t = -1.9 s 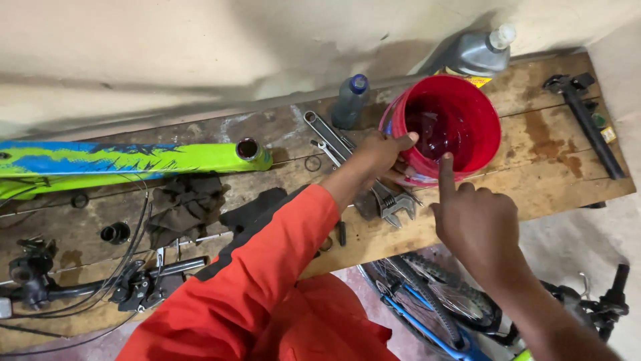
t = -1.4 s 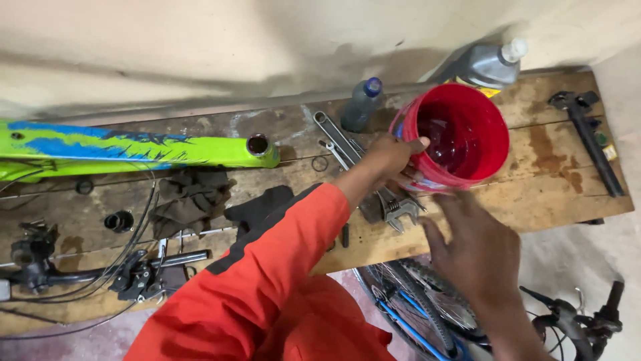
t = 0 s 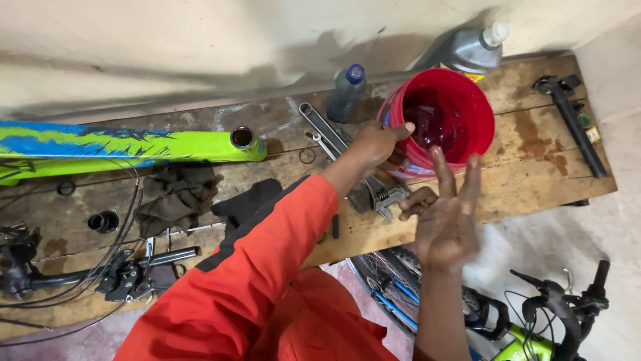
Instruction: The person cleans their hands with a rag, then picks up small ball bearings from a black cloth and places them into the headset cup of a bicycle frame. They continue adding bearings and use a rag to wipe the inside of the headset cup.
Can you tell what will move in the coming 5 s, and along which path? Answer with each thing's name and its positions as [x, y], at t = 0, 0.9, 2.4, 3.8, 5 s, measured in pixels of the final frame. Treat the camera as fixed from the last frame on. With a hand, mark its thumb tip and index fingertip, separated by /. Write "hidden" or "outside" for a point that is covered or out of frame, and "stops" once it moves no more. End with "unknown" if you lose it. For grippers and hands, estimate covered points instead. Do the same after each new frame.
dirty grey-brown rag: [176, 200] [176, 200] [132, 224] [122, 209] [102, 206]
left hand: [414, 125]/[404, 149] [350, 140]/[347, 139] [83, 190]/[112, 182] [82, 181]/[121, 176] [109, 197]/[138, 197]
right hand: [469, 205]/[476, 154] [337, 238]/[347, 203] [97, 248]/[90, 210] [136, 188]/[80, 184] [37, 302]/[81, 207]

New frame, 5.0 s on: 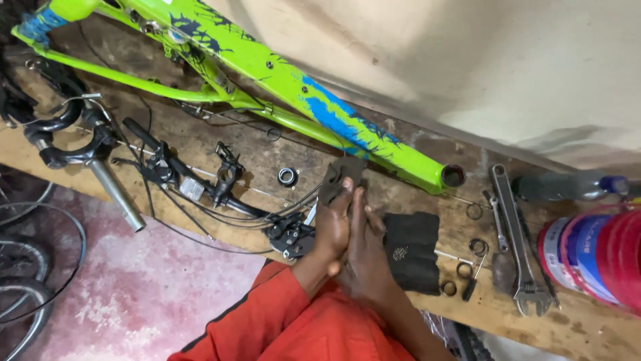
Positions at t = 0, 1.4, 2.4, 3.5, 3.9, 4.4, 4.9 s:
dirty grey-brown rag: [342, 186] [378, 201] [554, 320] [572, 317] stops
left hand: [349, 181]/[362, 190] [418, 218]/[380, 189] [444, 232]/[446, 231] [390, 265]/[379, 242] [386, 264]/[372, 242] [390, 268]/[377, 250] [385, 254]/[377, 230]
right hand: [329, 264]/[361, 193] [439, 244]/[443, 225] [598, 314]/[577, 311] [416, 264]/[425, 258] [418, 264]/[426, 259] [423, 256]/[432, 251] [431, 253]/[434, 249]

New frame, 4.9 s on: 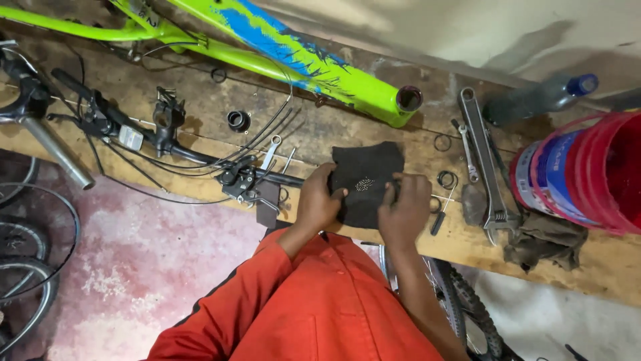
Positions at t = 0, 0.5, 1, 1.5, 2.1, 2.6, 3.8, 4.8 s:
pinch of small steel ball bearings: hidden hidden hidden hidden hidden [374, 183] [364, 179] [409, 97]
left hand: [346, 190]/[337, 166] [350, 190]/[334, 147] [349, 188]/[352, 155] [346, 185]/[354, 152] [343, 187]/[354, 155] [342, 191]/[348, 157] [360, 151]/[389, 150] [362, 130]/[374, 131]
right hand: [393, 183]/[394, 178] [376, 185]/[377, 181] [359, 190]/[369, 180] [364, 189]/[369, 186] [375, 190]/[371, 185] [374, 187]/[372, 182] [366, 174]/[361, 167] [414, 99]/[414, 88]

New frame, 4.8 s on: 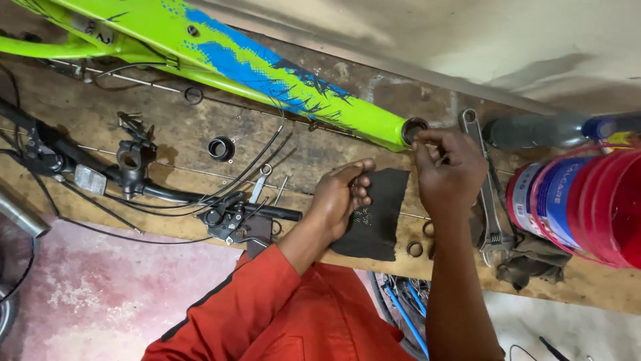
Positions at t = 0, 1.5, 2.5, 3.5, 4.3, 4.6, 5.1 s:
pinch of small steel ball bearings: [415, 141] [415, 136] [418, 134] [416, 135] [443, 138] [444, 143] [431, 127]
left hand: [359, 166]/[371, 164] [361, 154]/[372, 153] [360, 155]/[372, 155] [387, 134]/[394, 122] [396, 144]/[397, 128] [398, 141]/[398, 133] [401, 135]/[403, 128]
right hand: [419, 143]/[422, 135] [421, 139]/[421, 131] [428, 140]/[419, 134] [420, 138]/[420, 130] [448, 139]/[454, 136] [445, 141]/[449, 145] [437, 126]/[433, 124]

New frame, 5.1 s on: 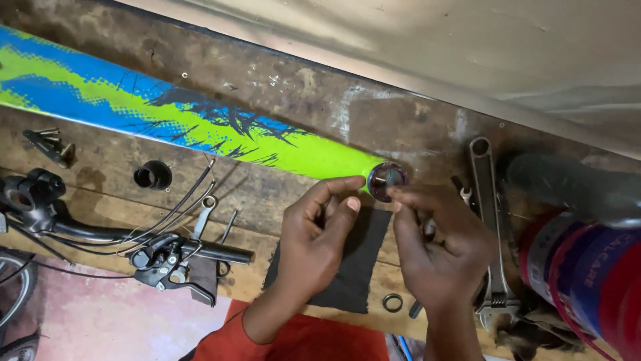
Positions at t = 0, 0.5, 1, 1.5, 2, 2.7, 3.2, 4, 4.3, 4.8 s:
pinch of small steel ball bearings: [393, 198] [384, 189] [381, 193] [376, 189] [373, 188] hidden hidden [396, 220] [404, 219] [409, 215]
left hand: [354, 199]/[362, 184] [350, 198]/[362, 185] [349, 198]/[361, 184] [348, 199]/[360, 186] [346, 199]/[360, 188] [344, 202]/[358, 191] [343, 203]/[357, 192] [354, 223]/[363, 214] [347, 225]/[360, 217] [337, 229]/[350, 210]
right hand: [402, 197]/[396, 194] [391, 192]/[389, 187] [387, 192]/[385, 193] [386, 192]/[379, 192] [383, 190]/[379, 191] [377, 192]/[374, 194] [411, 189]/[420, 185] [415, 227]/[420, 220] [409, 234]/[432, 236] [411, 219]/[427, 228]

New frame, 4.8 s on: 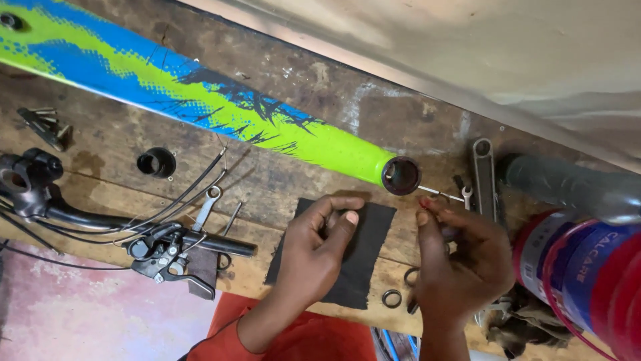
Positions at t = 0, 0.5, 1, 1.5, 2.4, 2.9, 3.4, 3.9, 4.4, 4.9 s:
pinch of small steel ball bearings: [425, 204] [404, 212] [417, 234] [418, 248] [418, 217] [388, 214] [365, 226] [362, 228] [392, 193] hidden
left hand: [353, 216]/[364, 199] [338, 214]/[352, 197] [341, 243]/[361, 221] [355, 251]/[362, 230] [320, 241]/[338, 223] [317, 234]/[334, 220] [347, 247]/[361, 235] [330, 244]/[344, 235] [301, 222]/[312, 208] [265, 164]/[285, 148]
right hand: [426, 208]/[443, 216] [411, 219]/[425, 223] [420, 241]/[435, 249] [426, 254]/[439, 263] [424, 218]/[431, 228] [394, 219]/[413, 222] [366, 235]/[390, 229] [362, 234]/[385, 236] [399, 192]/[394, 199] [398, 191]/[382, 194]

